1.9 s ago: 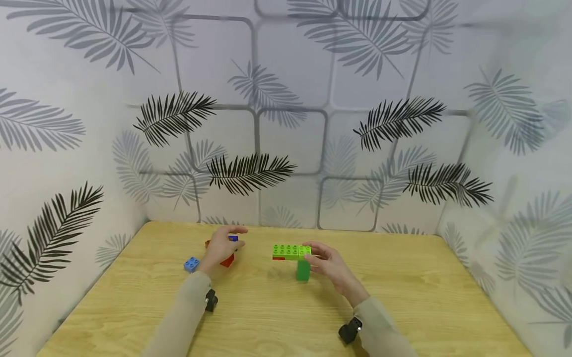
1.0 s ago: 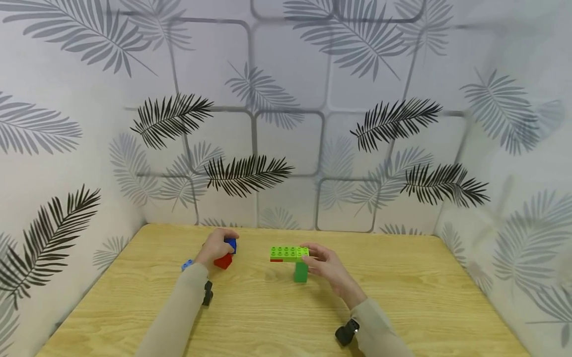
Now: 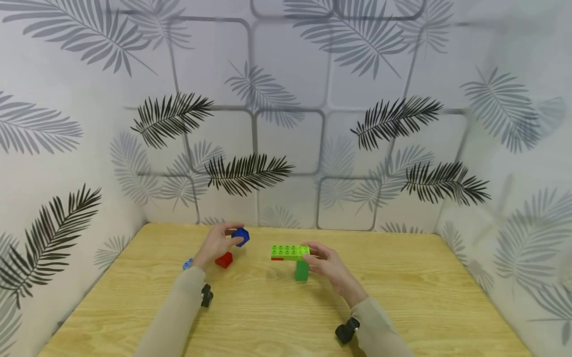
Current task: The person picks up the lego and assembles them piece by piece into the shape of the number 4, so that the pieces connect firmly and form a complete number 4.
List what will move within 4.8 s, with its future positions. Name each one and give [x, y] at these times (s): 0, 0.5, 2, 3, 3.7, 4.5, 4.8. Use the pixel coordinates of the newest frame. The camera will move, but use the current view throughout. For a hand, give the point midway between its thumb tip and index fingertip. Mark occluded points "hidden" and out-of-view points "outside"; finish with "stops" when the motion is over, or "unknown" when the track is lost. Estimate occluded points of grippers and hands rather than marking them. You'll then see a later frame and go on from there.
dark blue lego brick: [240, 237] [252, 237] [284, 232] [300, 242] stops
left hand: [248, 228] [259, 226] [292, 228] [303, 234] [307, 236] stops

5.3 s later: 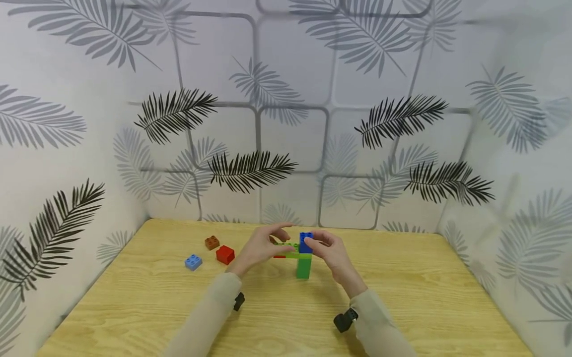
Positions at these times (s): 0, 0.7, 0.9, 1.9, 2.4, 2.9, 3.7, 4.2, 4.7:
red lego brick: [225, 255] [225, 255] [225, 255] [225, 255] [228, 255] [229, 255] [238, 244] [249, 237] [257, 233]
left hand: [295, 232] [264, 234] [255, 233] [233, 242] [235, 248] [237, 251] [246, 236] [255, 228] [263, 225]

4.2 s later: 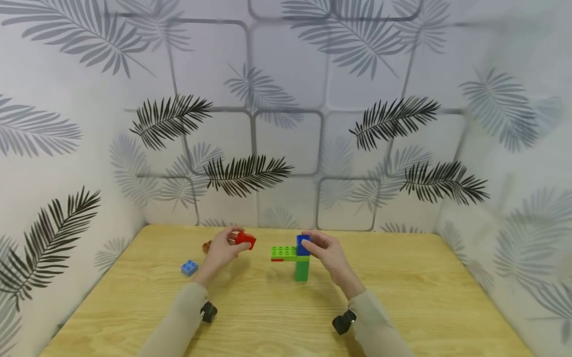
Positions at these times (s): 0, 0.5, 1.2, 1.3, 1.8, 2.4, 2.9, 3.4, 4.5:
red lego brick: [245, 241] [253, 237] [268, 240] [270, 240] [276, 244] stops
left hand: [252, 232] [260, 228] [272, 233] [274, 233] [281, 236] [282, 241] [281, 242] [281, 242] [275, 240]

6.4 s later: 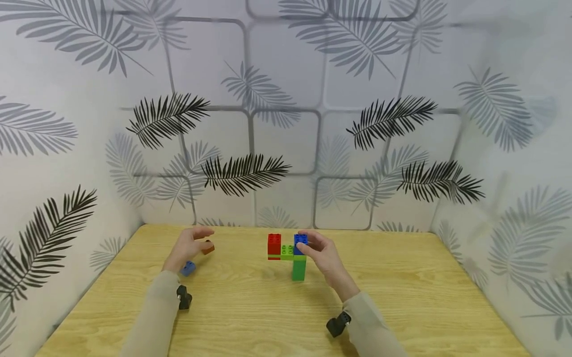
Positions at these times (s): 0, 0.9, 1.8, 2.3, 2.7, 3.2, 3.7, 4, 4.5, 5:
brown lego brick: [208, 248] [216, 240] [236, 220] [253, 219] [268, 222] [287, 226] [298, 232] [300, 234] stops
left hand: [221, 232] [226, 234] [244, 214] [259, 215] [274, 218] [291, 223] [302, 227] [303, 228] stops

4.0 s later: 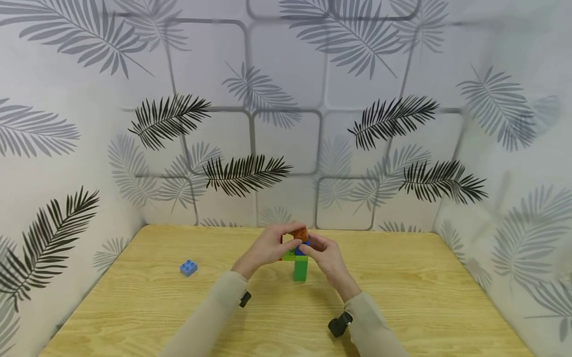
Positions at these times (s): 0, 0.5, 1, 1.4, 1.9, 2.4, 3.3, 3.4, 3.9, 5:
left hand: [304, 228] [304, 230] [306, 232] [306, 233] [297, 231] [276, 231] [226, 237] [220, 241] [205, 256] [213, 261]

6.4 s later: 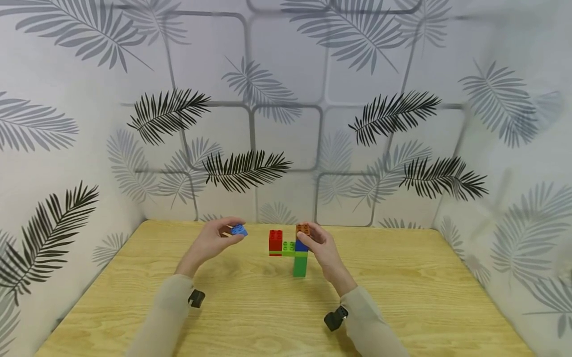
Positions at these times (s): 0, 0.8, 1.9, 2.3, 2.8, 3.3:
light blue lego brick: [239, 231] [268, 229] [276, 231] [276, 232] [277, 234] [275, 227]
left hand: [250, 226] [274, 223] [282, 227] [281, 231] [282, 232] [279, 225]

